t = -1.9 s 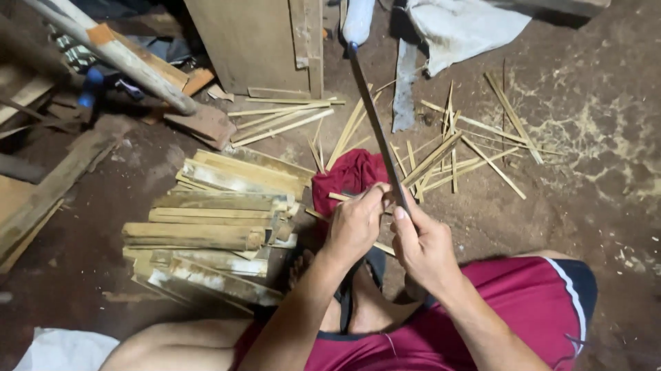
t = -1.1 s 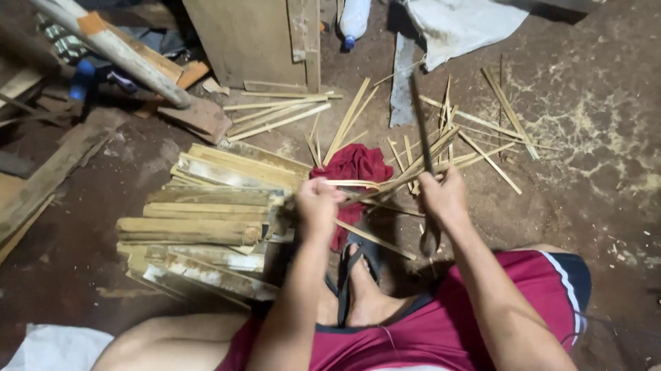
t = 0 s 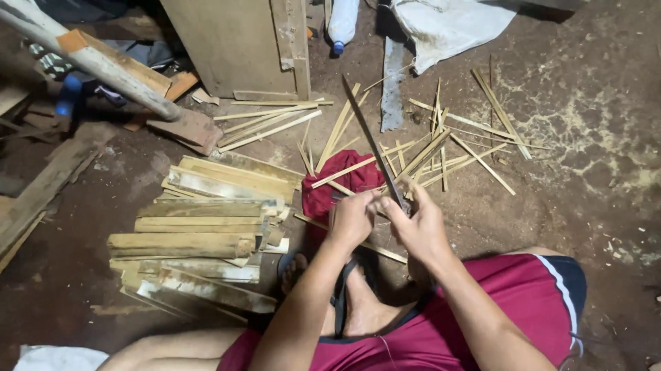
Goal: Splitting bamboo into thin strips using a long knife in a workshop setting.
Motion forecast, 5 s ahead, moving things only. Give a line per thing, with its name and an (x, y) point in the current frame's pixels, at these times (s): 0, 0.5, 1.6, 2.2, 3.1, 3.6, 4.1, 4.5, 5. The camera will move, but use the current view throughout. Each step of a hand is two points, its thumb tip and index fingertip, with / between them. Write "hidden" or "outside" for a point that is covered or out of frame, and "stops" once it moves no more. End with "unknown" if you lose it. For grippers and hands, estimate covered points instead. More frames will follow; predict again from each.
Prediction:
long knife with wooden handle: (390, 183) (382, 181) (372, 172) (399, 169) (480, 162) (376, 208) (378, 203) (379, 197) (421, 197)
bamboo strip: (378, 198) (372, 195) (368, 193) (393, 173) (327, 197) (312, 197) (273, 184) (246, 116) (250, 112)
bamboo strip: hidden hidden hidden hidden hidden hidden hidden (417, 161) (402, 171)
thin dark bamboo sliver: hidden hidden hidden hidden (416, 183) (501, 152) stops
left hand: (373, 208)/(382, 197) (365, 203)/(369, 186) (364, 198)/(371, 187) (393, 171)/(367, 148) (312, 168)/(324, 185) (321, 195)/(323, 187) (263, 170)/(258, 180) (241, 129)/(244, 137) (371, 204)/(367, 208)
right hand: (386, 204)/(400, 178) (395, 193)/(384, 220) (376, 208)/(366, 218) (400, 192)/(393, 197) (465, 171)/(459, 178) (378, 225)/(382, 209) (383, 223)/(381, 229) (378, 212)/(382, 200) (415, 206)/(414, 207)

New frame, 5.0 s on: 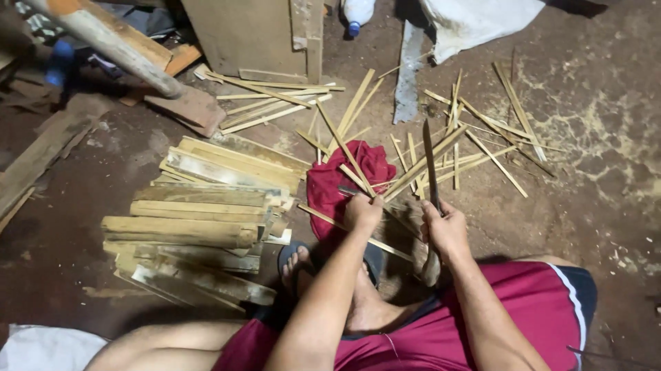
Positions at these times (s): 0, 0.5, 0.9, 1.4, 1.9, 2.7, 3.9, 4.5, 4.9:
long knife with wooden handle: (434, 198) (448, 194) (442, 159) (428, 155) (401, 179) (402, 199) (399, 179) (444, 163) (469, 157)
bamboo strip: (418, 170) (339, 168) (383, 199) (405, 192) (383, 198) (392, 208) (388, 197) (382, 198) (304, 200)
left hand: (380, 200)/(374, 203) (342, 168)/(334, 163) (343, 181)/(348, 194) (379, 199)/(397, 186) (378, 190)/(379, 173) (386, 203)/(392, 187) (370, 200)/(374, 196) (354, 195)/(356, 201) (239, 199)/(243, 203)
right hand: (427, 206)/(426, 207) (437, 204)/(436, 211) (417, 190)/(416, 204) (405, 190)/(410, 207) (416, 204)/(396, 208) (414, 207)/(396, 221) (403, 204)/(397, 176) (438, 175)/(438, 178) (458, 175)/(457, 183)

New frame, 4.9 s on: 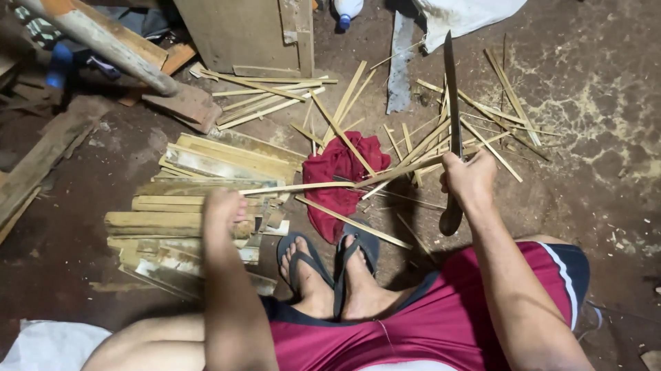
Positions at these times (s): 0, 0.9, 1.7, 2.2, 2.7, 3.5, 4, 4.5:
long knife with wooden handle: (456, 139) (393, 154) (385, 166) (382, 166) (419, 154) (525, 160) (359, 176) (380, 177)
bamboo strip: (294, 189) (376, 164) (372, 176) (371, 172) (360, 142) (317, 176) (274, 154) (268, 77)
thin bamboo sliver: (413, 167) (389, 113) stops
left hand: (232, 192)/(237, 196) (372, 178)/(377, 159) (371, 187)/(380, 173) (367, 183)/(372, 168) (369, 144)/(360, 129) (309, 150)/(314, 159) (269, 149)/(270, 152) (300, 155)/(303, 156)
right hand: (446, 157)/(446, 166) (407, 184)/(388, 177) (396, 191)/(381, 195) (383, 184)/(372, 190) (423, 159)/(413, 171) (526, 157)/(509, 175) (363, 202)/(368, 189) (377, 188)/(380, 176)

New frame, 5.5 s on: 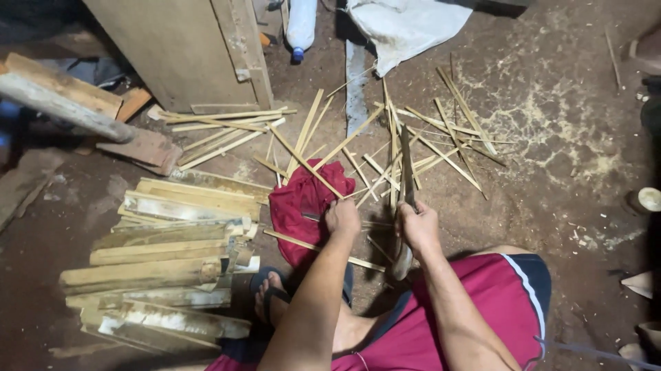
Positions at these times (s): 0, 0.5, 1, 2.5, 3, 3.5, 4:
long knife with wooden handle: (409, 196) (424, 193) (320, 184) (366, 219) (429, 167) (405, 191) (351, 203)
brownish bamboo strip: (380, 182) (397, 177) (316, 220) (349, 211) (433, 148) (434, 163) (434, 163)
bamboo strip: hidden (396, 189) (396, 189) (396, 189) (396, 189) (396, 189) (350, 241)
left hand: (356, 210)/(351, 206) (351, 226)/(355, 220) (346, 213)/(335, 194) (319, 191)/(317, 194) (348, 239)/(347, 234) (343, 237)/(343, 234) (338, 194)/(330, 182)
right hand: (403, 204)/(400, 210) (411, 199)/(412, 203) (331, 223)/(334, 217) (352, 216)/(354, 211) (414, 169)/(420, 172) (396, 204)/(399, 208) (351, 232)/(353, 232)

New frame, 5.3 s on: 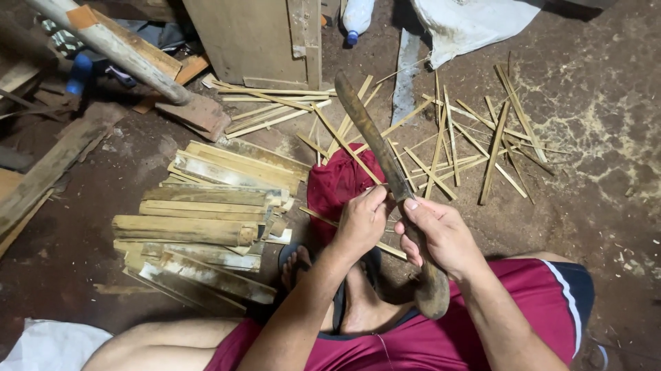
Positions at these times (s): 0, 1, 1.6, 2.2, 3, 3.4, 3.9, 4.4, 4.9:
long knife with wooden handle: (399, 188) (397, 178) (401, 178) (451, 151) (396, 174) (395, 181) (390, 168) (387, 185) (442, 164)
bamboo strip: (388, 196) (390, 192) (392, 188) (295, 187) (383, 179) (383, 188) (383, 189) (377, 192) (379, 175)
left hand: (381, 206)/(392, 198) (379, 205)/(400, 188) (393, 185)/(385, 197) (227, 190)/(232, 194) (380, 190)/(386, 173) (378, 196)/(384, 180) (378, 196)/(386, 181) (369, 196)/(368, 182) (371, 159)/(385, 173)
right hand: (412, 200)/(403, 228) (404, 214)/(396, 185) (407, 195)/(395, 191) (449, 169)/(453, 168) (410, 194)/(393, 213) (406, 192)/(395, 218) (396, 201)/(380, 214) (391, 206)/(377, 195) (445, 162)/(433, 176)

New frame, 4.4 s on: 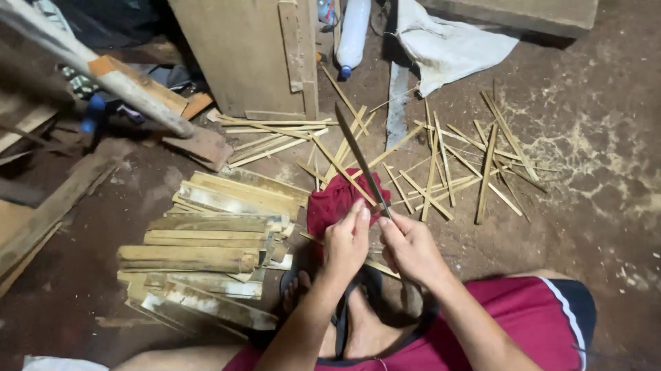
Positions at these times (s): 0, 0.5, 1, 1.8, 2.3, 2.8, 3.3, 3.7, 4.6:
long knife with wooden handle: (382, 204) (434, 181) (525, 179) (378, 212) (395, 209) (441, 189) (440, 202) (446, 192) (358, 185)
bamboo strip: (372, 211) (376, 194) (340, 202) (281, 161) (255, 128) stops
thin pale bamboo strip: (351, 256) (351, 256) (351, 256) (351, 256) (349, 254) (354, 213) (350, 201) stops
narrow dark bamboo strip: hidden hidden (376, 240) hidden hidden hidden (387, 246) (374, 226) (361, 197)
left hand: (365, 215)/(364, 201) (365, 179)/(380, 192) (326, 176)/(333, 190) (268, 159)/(251, 164) (375, 269)/(372, 254) (360, 219)/(357, 221) (372, 250)/(367, 240) (375, 227)/(369, 225) (368, 190)/(361, 176)
right hand: (387, 223)/(373, 214) (437, 179)/(426, 193) (524, 179)/(518, 177) (373, 227)/(379, 209) (393, 221)/(394, 211) (438, 204)/(435, 206) (434, 208)/(432, 211) (440, 204)/(438, 206) (357, 220)/(360, 207)

